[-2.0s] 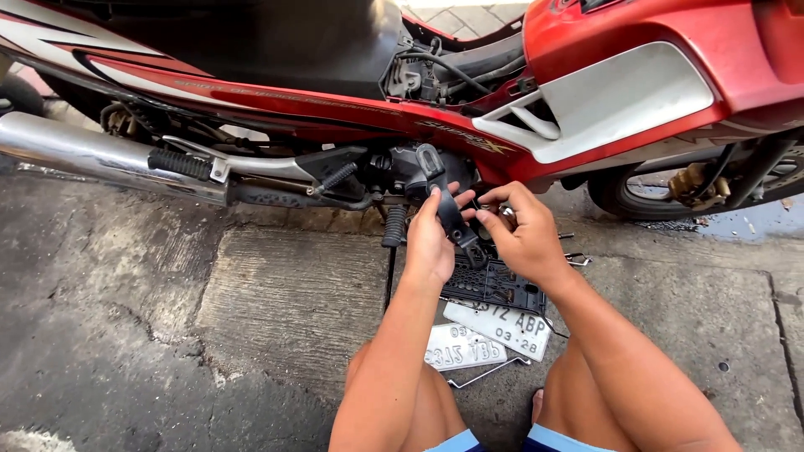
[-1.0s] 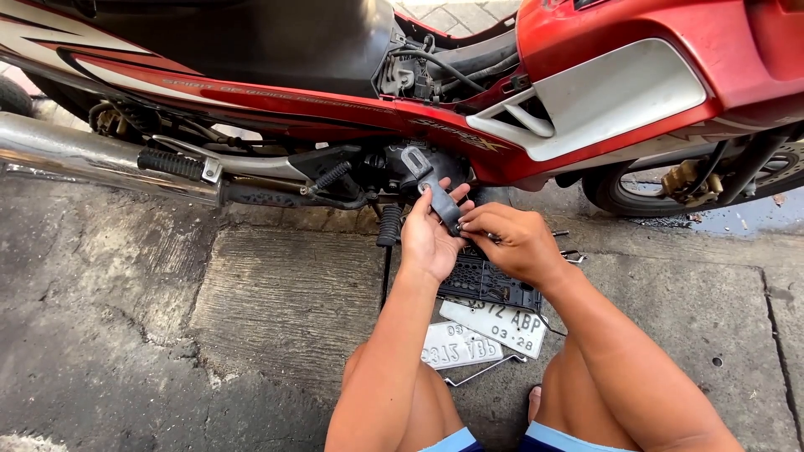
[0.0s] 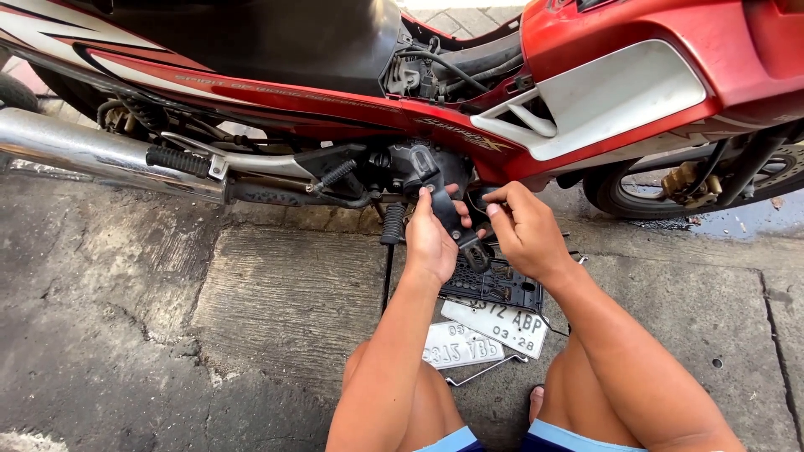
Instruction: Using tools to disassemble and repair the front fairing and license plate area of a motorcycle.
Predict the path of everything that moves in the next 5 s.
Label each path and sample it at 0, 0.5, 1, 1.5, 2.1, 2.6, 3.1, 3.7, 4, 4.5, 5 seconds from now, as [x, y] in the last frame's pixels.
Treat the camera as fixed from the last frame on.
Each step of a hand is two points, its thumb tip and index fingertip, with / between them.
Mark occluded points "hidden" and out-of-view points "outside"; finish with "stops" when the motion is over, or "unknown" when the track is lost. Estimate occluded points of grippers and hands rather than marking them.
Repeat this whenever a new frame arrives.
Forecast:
black slotted license plate bracket: [445, 208] [474, 210] [472, 216] [470, 226] [471, 229] [473, 232] [467, 235] [474, 233] stops
left hand: [424, 189]/[458, 185] [466, 193]/[486, 214] [467, 192]/[489, 215] [457, 188]/[486, 221] [460, 191]/[490, 226] [461, 190]/[495, 231] [452, 189]/[493, 232] [462, 206]/[498, 229] [470, 209]/[499, 233] stops
right hand: [497, 206]/[487, 199] [509, 192]/[505, 183] [513, 190]/[502, 191] [510, 196]/[496, 194] [496, 199]/[491, 198] [489, 209]/[489, 197] [507, 198]/[502, 191] [500, 201]/[491, 203] [497, 205]/[493, 205] [493, 208]/[488, 198] [498, 197]/[491, 207]

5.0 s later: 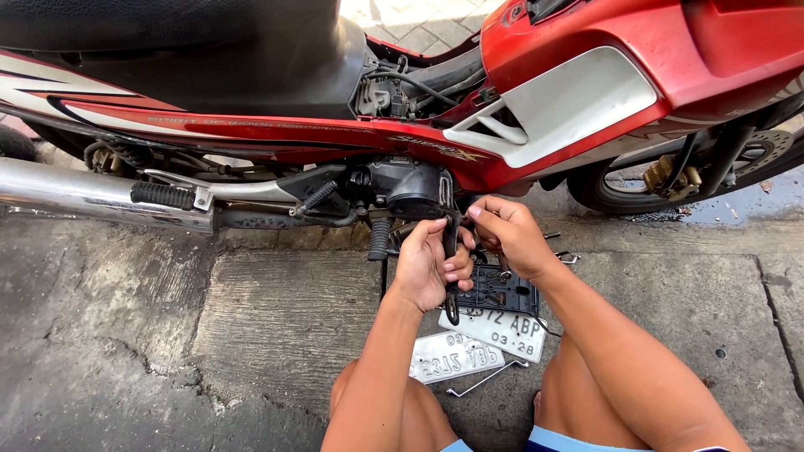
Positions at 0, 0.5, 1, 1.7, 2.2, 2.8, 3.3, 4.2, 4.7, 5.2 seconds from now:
silver ring wrench: [501, 252] [495, 249] [495, 252] [494, 254] [495, 255] [495, 257] [496, 259] [496, 268] stops
left hand: [443, 220]/[473, 241] [443, 220]/[473, 240] [443, 221]/[474, 242] [448, 222]/[477, 242] [445, 224]/[477, 242] [446, 225]/[477, 243] [447, 227]/[477, 245] [456, 230]/[476, 244] stops
right hand: [472, 206]/[466, 217] [463, 220]/[462, 210] [466, 215]/[461, 216] [468, 217]/[462, 217] [468, 223]/[462, 212] [469, 222]/[463, 213] [469, 224]/[463, 215] [466, 211]/[459, 222] stops

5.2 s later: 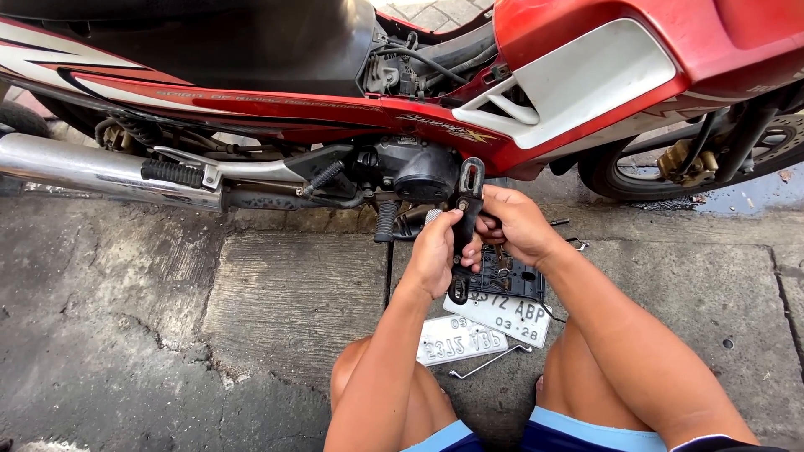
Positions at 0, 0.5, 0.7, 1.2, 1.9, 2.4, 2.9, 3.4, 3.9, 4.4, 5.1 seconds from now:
black slotted license plate bracket: [465, 229] [464, 228] [464, 229] [460, 229] [460, 232] [458, 231] [458, 231] [458, 230] [463, 228] [453, 245] [433, 256]
silver ring wrench: [501, 255] [504, 254] [504, 255] [506, 257] [503, 258] [499, 256] [503, 255] [498, 258] [505, 255] [543, 244] [536, 253]
left hand: [461, 211]/[482, 226] [454, 201]/[482, 226] [451, 199]/[479, 227] [447, 194]/[476, 235] [442, 194]/[477, 244] [428, 192]/[476, 240] [430, 192]/[477, 239] [431, 191]/[478, 236] [445, 203]/[481, 211] [467, 272]/[460, 226] [459, 284]/[441, 234]
right hand: [474, 196]/[468, 206] [471, 199]/[468, 204] [472, 203]/[464, 201] [471, 205]/[461, 202] [474, 202]/[463, 206] [471, 206]/[463, 204] [472, 198]/[467, 209] [471, 205]/[463, 201] [484, 193]/[478, 185] [545, 200]/[542, 181] [513, 228]/[498, 216]

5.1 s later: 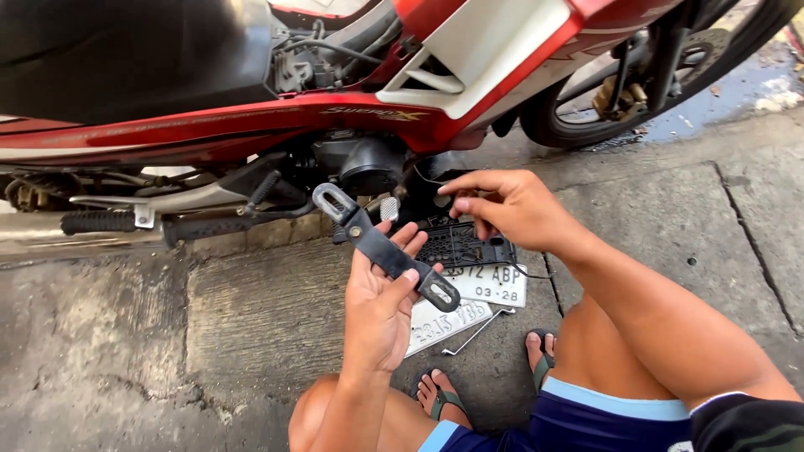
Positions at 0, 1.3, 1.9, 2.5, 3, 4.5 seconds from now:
black slotted license plate bracket: [383, 250] [410, 247] [453, 271] [461, 266] [454, 283] hidden
silver ring wrench: [486, 223] [460, 262] [502, 258] [511, 242] [498, 251] hidden
left hand: [414, 272]/[388, 226] [414, 264]/[423, 232] [447, 294]/[467, 263] [418, 288]/[439, 282] [399, 269]/[402, 275] unknown
right hand: [459, 203]/[442, 194] [441, 283]/[443, 267] [486, 285]/[476, 280] [505, 273]/[486, 271] [497, 282]/[475, 273] unknown

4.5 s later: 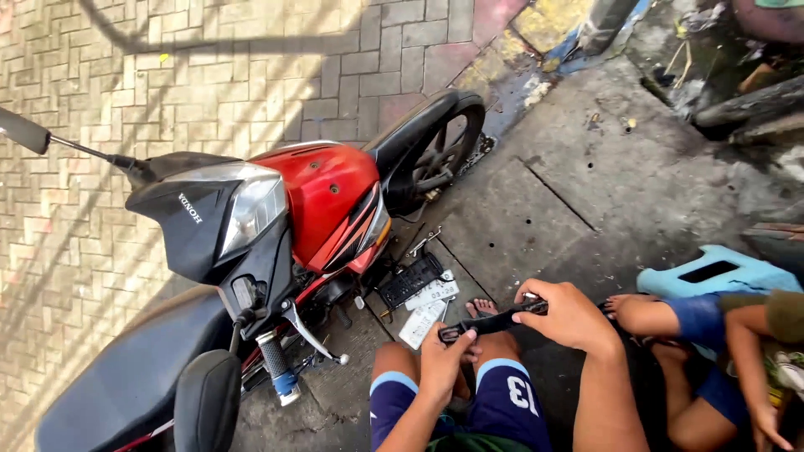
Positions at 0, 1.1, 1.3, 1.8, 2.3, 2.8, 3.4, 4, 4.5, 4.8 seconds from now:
black slotted license plate bracket: [492, 323] [365, 166] [366, 140] [376, 92] [376, 135] [343, 120] [338, 152] [338, 155] stops
silver ring wrench: hidden hidden [416, 101] [391, 35] [361, 88] [320, 87] hidden hidden hidden hidden
left hand: [470, 329]/[459, 334] [353, 188]/[351, 201] [358, 164]/[359, 178] [389, 113]/[392, 123] [387, 159]/[389, 167] [361, 136]/[365, 143] [355, 165]/[361, 169] [356, 168]/[361, 172] [348, 170]/[352, 173] [346, 173]/[349, 176]
right hand: [515, 316]/[519, 305] [384, 144]/[385, 127] [377, 113]/[379, 101] [372, 67]/[371, 56] [370, 116]/[353, 105] [338, 99]/[326, 97] [334, 134]/[317, 119] [330, 139]/[315, 128] stops

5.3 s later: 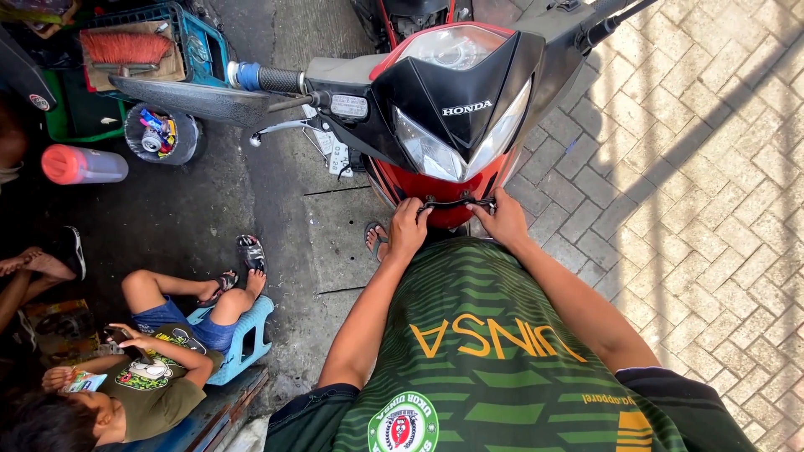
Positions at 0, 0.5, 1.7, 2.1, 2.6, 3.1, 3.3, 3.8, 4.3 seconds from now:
silver ring wrench: hidden hidden [521, 220] [520, 219] [506, 216] stops
right hand: [471, 209]/[490, 205] [470, 208]/[489, 204] [467, 214]/[474, 203] stops

